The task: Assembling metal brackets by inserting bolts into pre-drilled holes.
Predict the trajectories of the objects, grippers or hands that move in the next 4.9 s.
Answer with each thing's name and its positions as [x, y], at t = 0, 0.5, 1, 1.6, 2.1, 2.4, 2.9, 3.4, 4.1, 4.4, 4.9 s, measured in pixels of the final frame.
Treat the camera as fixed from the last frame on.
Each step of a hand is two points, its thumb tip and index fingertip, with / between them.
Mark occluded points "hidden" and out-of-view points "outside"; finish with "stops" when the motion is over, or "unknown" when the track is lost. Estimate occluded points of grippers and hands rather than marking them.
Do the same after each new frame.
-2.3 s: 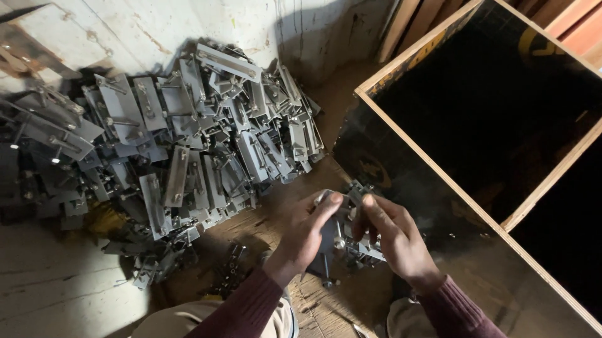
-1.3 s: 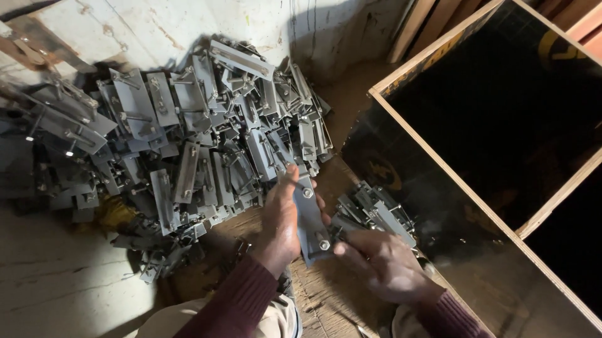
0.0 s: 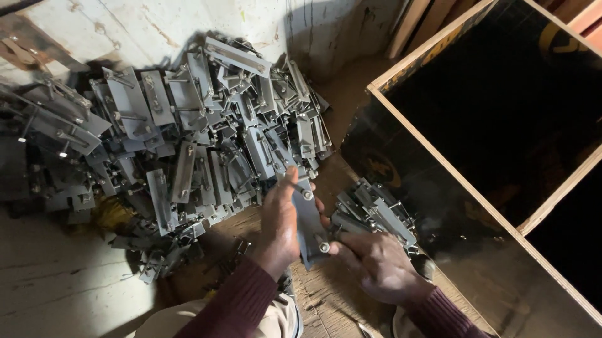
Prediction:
grey angle bracket with bolts: [309, 223] [306, 218] [306, 221] [334, 228] [333, 228] [342, 213] [340, 195] hidden hidden hidden hidden
grey angle bracket with bolts: [306, 137] [306, 137] [306, 137] [306, 137] [306, 137] [306, 137] [306, 137] [306, 137] [300, 128] [300, 133] [287, 183]
left hand: [291, 169]/[310, 185] [285, 166]/[301, 174] [287, 167]/[308, 182] [312, 177]/[344, 189] [314, 181]/[347, 191] [296, 177]/[310, 170] [261, 164]/[288, 172] [283, 184]/[306, 190] [288, 189]/[308, 195] [284, 185]/[306, 191] [278, 160]/[279, 169]
right hand: [333, 252]/[337, 258] [329, 256]/[331, 239] [357, 241]/[343, 249] [357, 214]/[323, 219] [357, 224]/[321, 234] [368, 206]/[336, 206] [341, 210]/[343, 189] [322, 211]/[323, 188] [276, 145]/[299, 120] [283, 142]/[297, 149] [288, 207]/[292, 165]

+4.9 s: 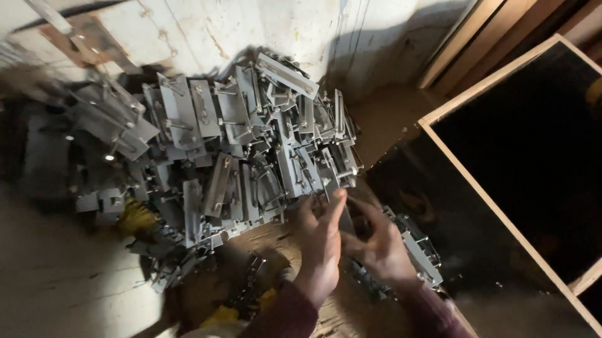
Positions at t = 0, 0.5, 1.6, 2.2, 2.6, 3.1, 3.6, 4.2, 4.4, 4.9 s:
grey angle bracket with bolts: [340, 212] [375, 239] [382, 243] [396, 252] [398, 253] [402, 258] [375, 243] [370, 239] stops
left hand: [339, 189]/[334, 197] [376, 216]/[377, 220] [399, 250]/[386, 246] [416, 257]/[395, 243] [422, 259]/[399, 247] [414, 270]/[399, 238] [400, 241]/[380, 235] [394, 233]/[378, 228] [397, 235]/[378, 233] [393, 233]/[377, 237]
right hand: [349, 242]/[346, 194] [391, 315]/[402, 255] [417, 279]/[421, 260] [440, 273]/[423, 271] [437, 276]/[424, 265] [452, 264]/[433, 296] [409, 281]/[406, 275] [398, 287]/[397, 280] [399, 285]/[400, 292] [397, 286]/[401, 286]

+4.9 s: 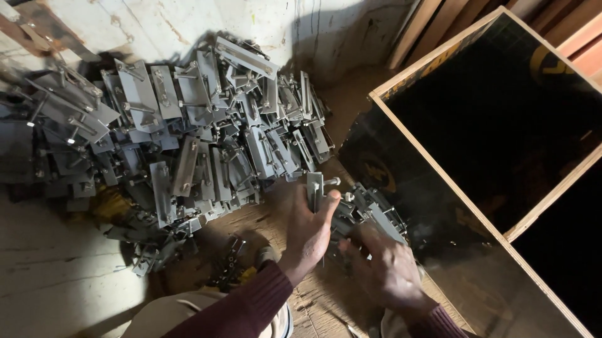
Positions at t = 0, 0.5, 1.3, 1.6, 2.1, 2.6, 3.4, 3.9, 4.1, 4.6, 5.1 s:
grey angle bracket with bolts: [318, 202] [316, 202] [316, 209] [319, 211] [320, 213] [325, 219] [341, 243] stops
left hand: [336, 193]/[325, 199] [333, 191]/[325, 197] [317, 174]/[322, 181] [319, 174]/[326, 185] [320, 175]/[328, 192] [326, 183]/[336, 195] [358, 207]/[372, 219] [362, 215]/[371, 226] [366, 215]/[372, 230] [363, 214]/[373, 224] [365, 215]/[375, 221]
right hand: [345, 243]/[351, 243] [342, 245]/[361, 260] [338, 248]/[331, 237] [342, 246]/[336, 238] [339, 253]/[333, 236] [346, 246]/[343, 257] [372, 220]/[376, 207] [379, 212]/[365, 231] [387, 210]/[376, 226] [379, 215]/[370, 228] [384, 212]/[363, 221]

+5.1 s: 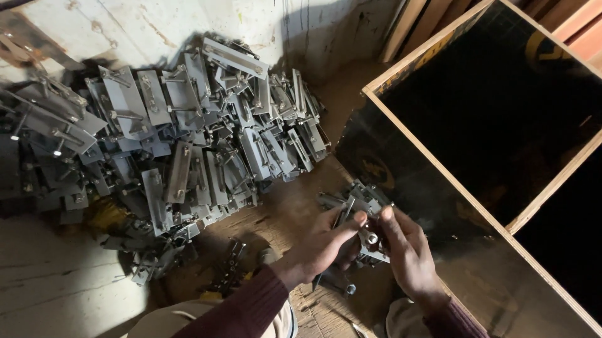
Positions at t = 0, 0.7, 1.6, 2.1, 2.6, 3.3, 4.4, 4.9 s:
grey angle bracket with bolts: [342, 248] [344, 251] [334, 233] [347, 236] [362, 226] [362, 167] hidden hidden
left hand: [362, 215]/[374, 220] [361, 216]/[366, 234] [308, 188]/[359, 228] [313, 211]/[370, 201] [317, 183]/[344, 198] [320, 193]/[327, 205] [334, 202]/[333, 213] [316, 190]/[319, 201]
right hand: [382, 210]/[361, 220] [404, 202]/[379, 238] [380, 215]/[369, 232] [376, 223]/[346, 218] [388, 228]/[351, 216] [362, 180]/[374, 175] [263, 158]/[269, 152] [258, 162]/[260, 156]

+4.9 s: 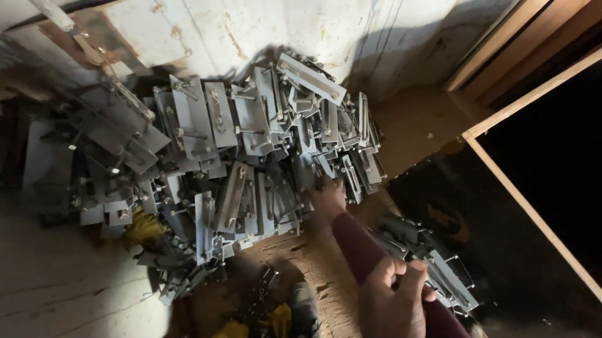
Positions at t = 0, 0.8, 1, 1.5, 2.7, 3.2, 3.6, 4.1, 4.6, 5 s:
grey angle bracket with bolts: [325, 173] [407, 248] [452, 299] outside [420, 324] [426, 332] [429, 336] outside outside [399, 303]
left hand: [420, 263]/[423, 277] [404, 263]/[398, 236] [477, 331]/[454, 269] outside [449, 297]/[477, 301] [468, 309]/[489, 314] [465, 310]/[487, 314] [473, 312]/[494, 316] [467, 310]/[467, 335] [405, 265]/[431, 268]
right hand: [315, 192]/[317, 184] [428, 287]/[413, 268] outside/[466, 325] outside outside/[481, 328] outside outside outside outside outside

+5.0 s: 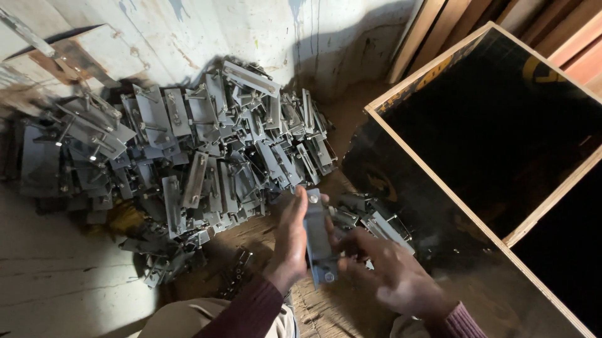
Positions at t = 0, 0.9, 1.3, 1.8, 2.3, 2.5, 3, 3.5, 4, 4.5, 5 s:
grey angle bracket with bolts: [319, 237] [316, 238] [315, 236] [319, 240] [328, 246] [334, 249] [336, 253] [337, 256] [339, 258] [334, 235] [306, 224]
left hand: [297, 191]/[326, 197] [287, 189]/[330, 200] [284, 187]/[327, 198] [295, 189]/[334, 203] [327, 207]/[340, 201] [336, 212]/[343, 198] [327, 207]/[340, 218] [324, 207]/[339, 223] [327, 210]/[344, 225] [349, 220]/[340, 212] [315, 206]/[310, 195]
right hand: [343, 260]/[335, 255] [342, 271]/[337, 258] [345, 241]/[330, 251] [338, 255]/[344, 266] [351, 235]/[355, 225] [355, 232]/[359, 217] [355, 234]/[354, 215] [360, 229]/[358, 221] [370, 217]/[368, 250] [343, 248]/[337, 241] [337, 266]/[330, 252]

